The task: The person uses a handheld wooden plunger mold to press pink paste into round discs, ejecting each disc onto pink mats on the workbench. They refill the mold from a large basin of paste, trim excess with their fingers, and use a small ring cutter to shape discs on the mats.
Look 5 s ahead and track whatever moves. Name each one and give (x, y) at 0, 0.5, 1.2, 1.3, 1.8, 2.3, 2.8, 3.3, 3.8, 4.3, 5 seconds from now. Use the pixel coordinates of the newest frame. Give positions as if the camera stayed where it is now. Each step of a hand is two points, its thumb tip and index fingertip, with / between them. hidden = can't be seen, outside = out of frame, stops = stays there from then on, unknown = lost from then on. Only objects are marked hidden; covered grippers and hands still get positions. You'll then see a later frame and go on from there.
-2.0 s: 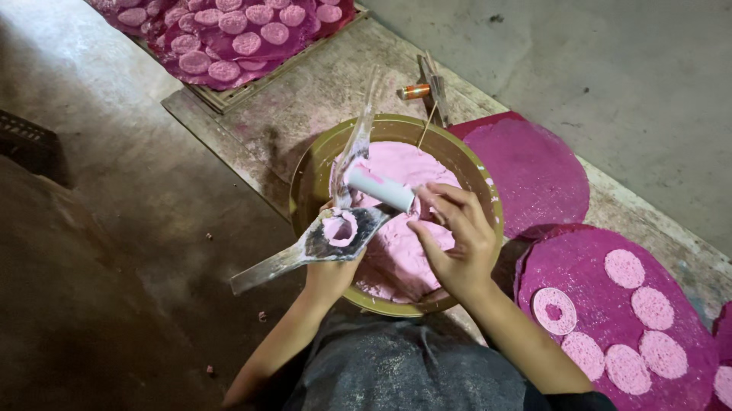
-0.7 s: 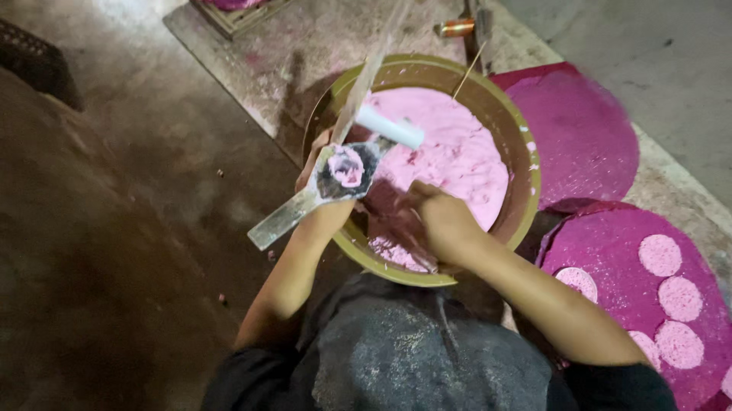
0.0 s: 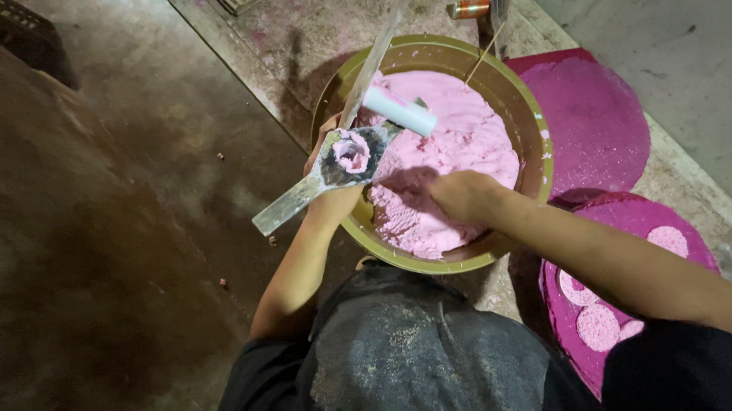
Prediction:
wooden plunger mold with brass barrel: (352, 145) (353, 148) (384, 177) (359, 154) (333, 111) (370, 137) (354, 155) (359, 158) (349, 139) (363, 114) (366, 131)
thin flat spatula: (422, 224) (491, 263) (420, 193) (447, 186) (420, 184) (447, 186) (436, 180) (434, 180) (440, 169) (430, 158) (492, 113)
left hand: (370, 150)/(349, 114) (371, 154)/(353, 121) (400, 186)/(399, 144) (379, 168)/(367, 128) (357, 135)/(341, 79) (373, 127)/(359, 80) (368, 168)/(371, 149) (377, 178)/(372, 123) (364, 154)/(367, 127) (372, 133)/(361, 78) (344, 183)/(373, 154)
right hand: (424, 201)/(441, 201) (516, 271)/(488, 255) (460, 214)/(445, 189) (500, 212)/(485, 187) (437, 205)/(431, 175) (471, 194)/(466, 195) (505, 220)/(501, 201) (501, 216)/(489, 196) (484, 206)/(478, 183) (441, 196)/(437, 160) (538, 144)/(522, 102)

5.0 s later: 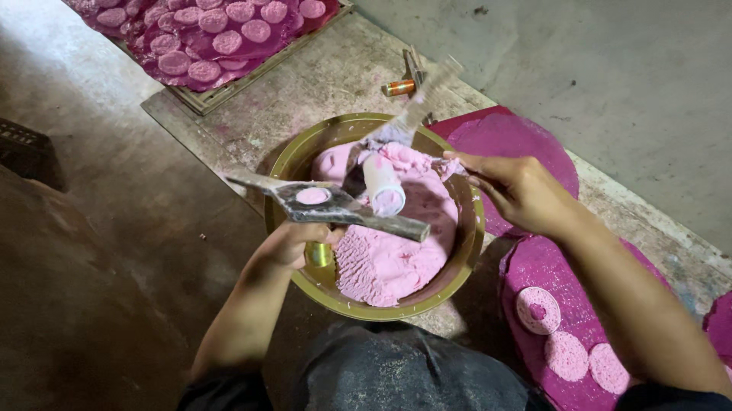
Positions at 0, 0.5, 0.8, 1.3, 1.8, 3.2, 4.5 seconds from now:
wooden plunger mold with brass barrel: (343, 192) (295, 155) (374, 221) (442, 319) (589, 321) (628, 327) outside
thin flat spatula: (440, 166) (400, 193) (377, 210) (340, 238) stops
small white ring cutter: (538, 309) (538, 309) (538, 309) (538, 309) (538, 309) (538, 309) (578, 299)
left hand: (331, 236)/(351, 210) (311, 199)/(312, 175) (365, 266)/(388, 243) (434, 340)/(443, 308) (576, 339)/(591, 306) (552, 246)/(567, 232) (575, 310)/(586, 273)
right hand: (475, 185)/(456, 157) (415, 220)/(401, 197) (442, 197)/(429, 154) (489, 369)/(501, 362) (677, 393)/(583, 368) (696, 391)/(616, 343) outside

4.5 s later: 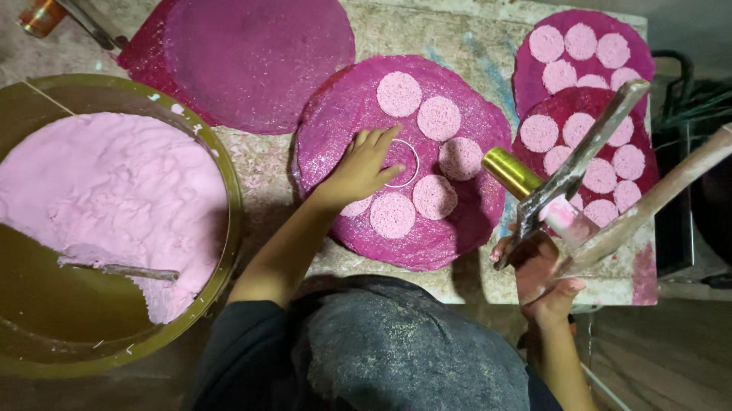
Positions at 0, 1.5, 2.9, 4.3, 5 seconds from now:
wooden plunger mold with brass barrel: (558, 215) (409, 133) (496, 149) (556, 194) (519, 180)
small white ring cutter: (395, 163) (392, 166) (394, 169) (351, 122) (350, 164)
left hand: (404, 170)/(398, 123) (328, 60)/(340, 71) (400, 179)/(378, 132) (324, 118)/(299, 96) (359, 190)/(320, 133)
right hand: (582, 288)/(523, 224) (443, 152)/(453, 175) (530, 197)/(482, 196) (576, 244)/(533, 210) (543, 230)/(505, 197)

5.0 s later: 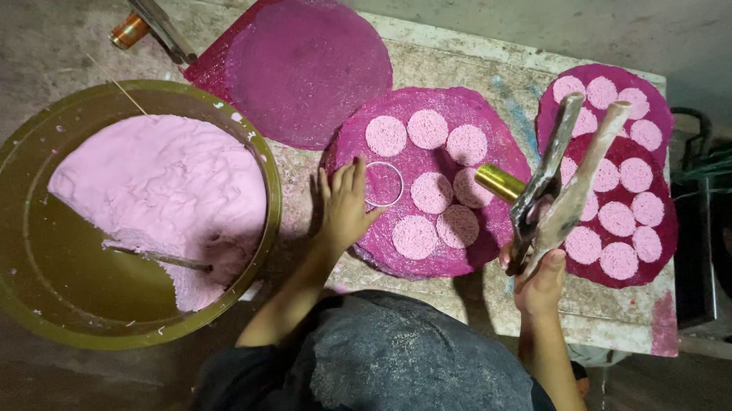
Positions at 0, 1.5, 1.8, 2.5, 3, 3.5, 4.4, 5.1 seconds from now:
wooden plunger mold with brass barrel: (543, 211) (395, 144) (404, 164) (335, 377) (140, 330) outside outside (93, 268)
thin flat spatula: (162, 257) (162, 257) (162, 257) (162, 257) (162, 257) (137, 258) (212, 257) (83, 282)
left hand: (386, 208)/(357, 152) (302, 88)/(332, 108) (319, 111)/(345, 126) (333, 403)/(351, 375) (114, 338)/(165, 328) (37, 286)/(4, 278) (25, 277)/outside (126, 252)/(79, 230)
right hand: (565, 259)/(528, 227) (421, 157)/(434, 164) (435, 169)/(444, 186) (405, 389)/(400, 302) (293, 312)/(299, 278) (157, 251)/(156, 238) (227, 262)/(220, 259) (114, 272)/(101, 258)

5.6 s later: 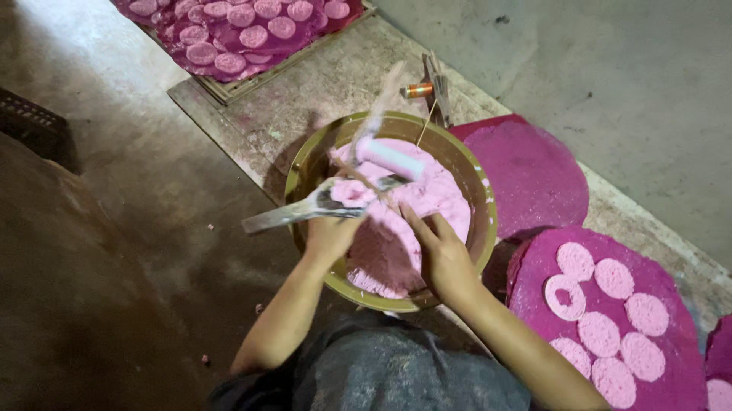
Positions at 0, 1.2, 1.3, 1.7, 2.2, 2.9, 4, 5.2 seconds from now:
wooden plunger mold with brass barrel: (349, 188) (354, 211) (342, 204) (349, 203) (329, 159) (505, 287) (651, 325) (655, 320)
thin flat spatula: (372, 188) (399, 224) (413, 215) (390, 219) (371, 218) hidden (363, 248) (363, 248)
left hand: (367, 203)/(359, 188) (365, 224)/(362, 179) (351, 213)/(345, 174) (357, 212)/(354, 171) (337, 170)/(323, 134) (474, 313)/(488, 278) (612, 212)/(648, 232) (557, 299)/(580, 277)
right hand: (426, 245)/(404, 203) (439, 242)/(427, 226) (470, 243)/(458, 221) (431, 236)/(422, 222) (392, 247)/(383, 220) (631, 279)/(617, 223) (700, 366)/(645, 376) (699, 366)/(639, 356)

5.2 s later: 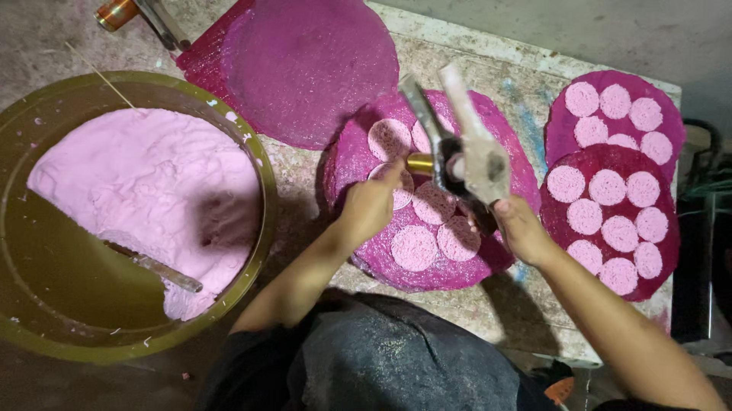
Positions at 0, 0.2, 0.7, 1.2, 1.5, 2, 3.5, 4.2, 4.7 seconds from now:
wooden plunger mold with brass barrel: (467, 169) (492, 183) (538, 225) (545, 232) (538, 229) (536, 235) (388, 213) (387, 206) (379, 195)
small white ring cutter: (390, 186) (390, 186) (390, 186) (391, 187) (392, 186) (380, 205) (369, 238) stops
left hand: (389, 189)/(400, 153) (399, 189)/(403, 179) (384, 207)/(400, 190) (398, 214)/(374, 159) (400, 213)/(377, 160) (391, 235)/(361, 176) (297, 169)/(315, 177) (300, 157)/(317, 170) (286, 140)/(313, 152)
right hand: (503, 203)/(470, 206) (530, 232)/(490, 197) (558, 283)/(508, 229) (562, 291)/(522, 231) (556, 289)/(516, 232) (536, 292)/(506, 243) (427, 229)/(448, 245) (424, 219)/(444, 240) (412, 212)/(416, 204)

